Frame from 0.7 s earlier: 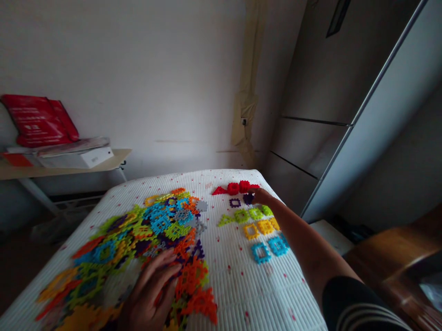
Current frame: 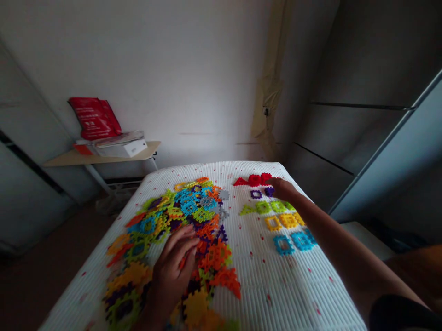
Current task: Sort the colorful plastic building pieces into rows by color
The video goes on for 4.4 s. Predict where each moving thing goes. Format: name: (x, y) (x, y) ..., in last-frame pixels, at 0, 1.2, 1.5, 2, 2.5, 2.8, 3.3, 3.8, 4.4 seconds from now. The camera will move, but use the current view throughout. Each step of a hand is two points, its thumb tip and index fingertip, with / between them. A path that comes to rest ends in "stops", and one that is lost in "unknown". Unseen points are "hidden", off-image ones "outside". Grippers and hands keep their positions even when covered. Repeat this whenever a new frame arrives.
purple triangle piece: (222, 234) (228, 234) (230, 233) (231, 225) (240, 193) stops
purple square frame piece: hidden (201, 246) (201, 246) (201, 246) (201, 246) (201, 246) (201, 246) (200, 247) (221, 235)
left hand: (192, 248)/(199, 241) (177, 243)/(182, 240) (177, 243)/(182, 240) (176, 244)/(181, 240) (174, 243)/(180, 240) (175, 243)/(180, 240) (152, 240)/(158, 237) stops

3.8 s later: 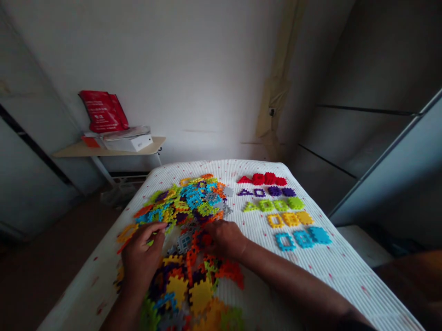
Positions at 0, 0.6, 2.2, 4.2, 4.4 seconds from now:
purple square frame piece: (206, 239) (227, 228) (251, 235) hidden hidden
right hand: (206, 251)/(208, 233) (229, 236)/(225, 232) (257, 241)/(247, 228) unknown

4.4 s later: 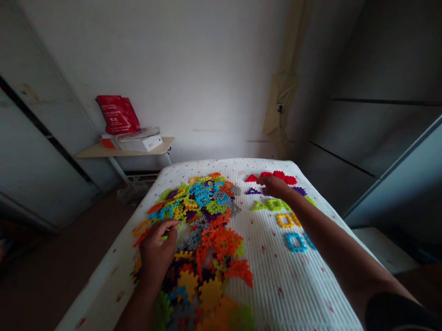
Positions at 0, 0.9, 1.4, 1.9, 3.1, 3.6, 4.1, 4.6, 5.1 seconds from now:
purple triangle piece: hidden (213, 216) (238, 215) (238, 215) (251, 190) stops
purple square tile: (191, 215) (191, 215) (191, 215) (191, 215) (191, 215) (191, 215) (190, 212) (207, 217) (220, 218)
left hand: (175, 226)/(178, 224) (175, 227)/(179, 224) (177, 227)/(180, 224) (179, 228)/(183, 226) (178, 228)/(183, 222) (191, 215)/(187, 207) (184, 212)/(186, 210) (198, 214)/(201, 215) (216, 228)/(218, 225)
right hand: (265, 191)/(256, 186) (220, 222)/(216, 220) (244, 213)/(239, 211) (244, 216)/(239, 211) (256, 190)/(249, 185) (243, 228)/(235, 224) (243, 234)/(238, 230) (244, 233)/(237, 227) (236, 233)/(232, 215)

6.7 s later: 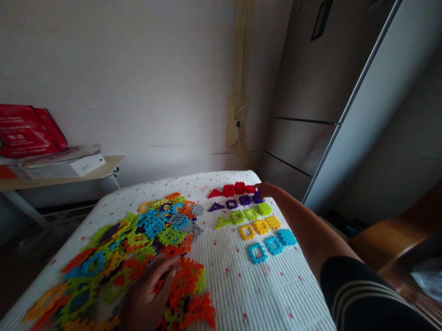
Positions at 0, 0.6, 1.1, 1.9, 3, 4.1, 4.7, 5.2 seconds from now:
light blue square frame piece: hidden hidden hidden hidden hidden (123, 267) (109, 275) (115, 272)
left hand: (174, 272)/(178, 262) (172, 272)/(178, 262) (172, 272)/(178, 263) (109, 286)/(117, 271) (123, 277)/(134, 272) (103, 273)/(129, 250) (103, 275)/(124, 253) (113, 268)/(126, 255)

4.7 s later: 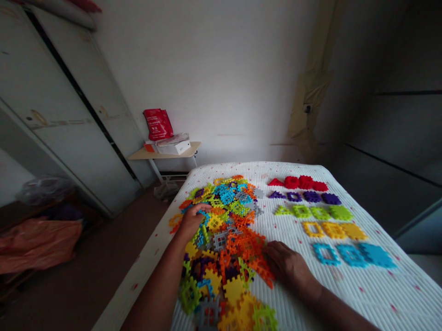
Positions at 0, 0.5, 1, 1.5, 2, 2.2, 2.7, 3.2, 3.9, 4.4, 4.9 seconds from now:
light blue square frame piece: (204, 217) (208, 217) (213, 219) (222, 218) (251, 232) (258, 237) (264, 246) (293, 240) (329, 252) stops
left hand: (202, 216)/(211, 207) (208, 213)/(212, 209) (213, 216)/(214, 210) (221, 217)/(217, 217) (247, 234)/(247, 234) (246, 237)/(251, 238) (254, 247)/(261, 247) (252, 246)/(261, 236) (250, 243)/(257, 238) (249, 243)/(257, 239) (240, 235)/(246, 231)
right hand: (268, 257)/(263, 256) (268, 257)/(263, 255) (268, 257)/(262, 256) (267, 256)/(265, 257) (270, 257)/(266, 258) (278, 248)/(273, 244) (264, 260)/(265, 242) (299, 256)/(288, 228) (338, 263)/(315, 238) (334, 263)/(313, 238) (335, 262)/(314, 241)

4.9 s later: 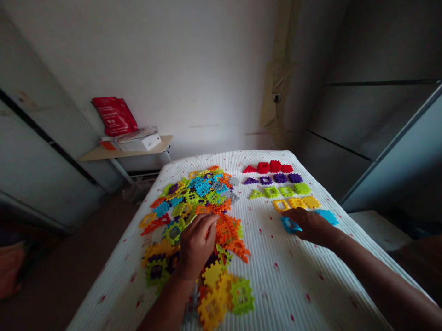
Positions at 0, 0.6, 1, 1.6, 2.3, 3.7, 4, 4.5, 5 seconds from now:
bunch of mixed colorful building pieces: hidden (195, 277) (195, 277) (195, 277) (195, 277) (181, 259) (187, 254) (191, 242) (189, 248)
left hand: (212, 223)/(218, 217) (194, 213)/(196, 208) (198, 214)/(201, 211) (200, 213)/(202, 211) (180, 219)/(181, 206) (204, 311)/(205, 271) (208, 288)/(209, 256) (210, 268)/(211, 240) (209, 268)/(208, 241)
right hand: (297, 229)/(281, 216) (247, 235)/(245, 238) (239, 239)/(236, 240) (240, 234)/(239, 238) (240, 234)/(237, 235) (236, 255)/(235, 227) (237, 254)/(235, 228) (237, 248)/(235, 228) (237, 247)/(235, 229)

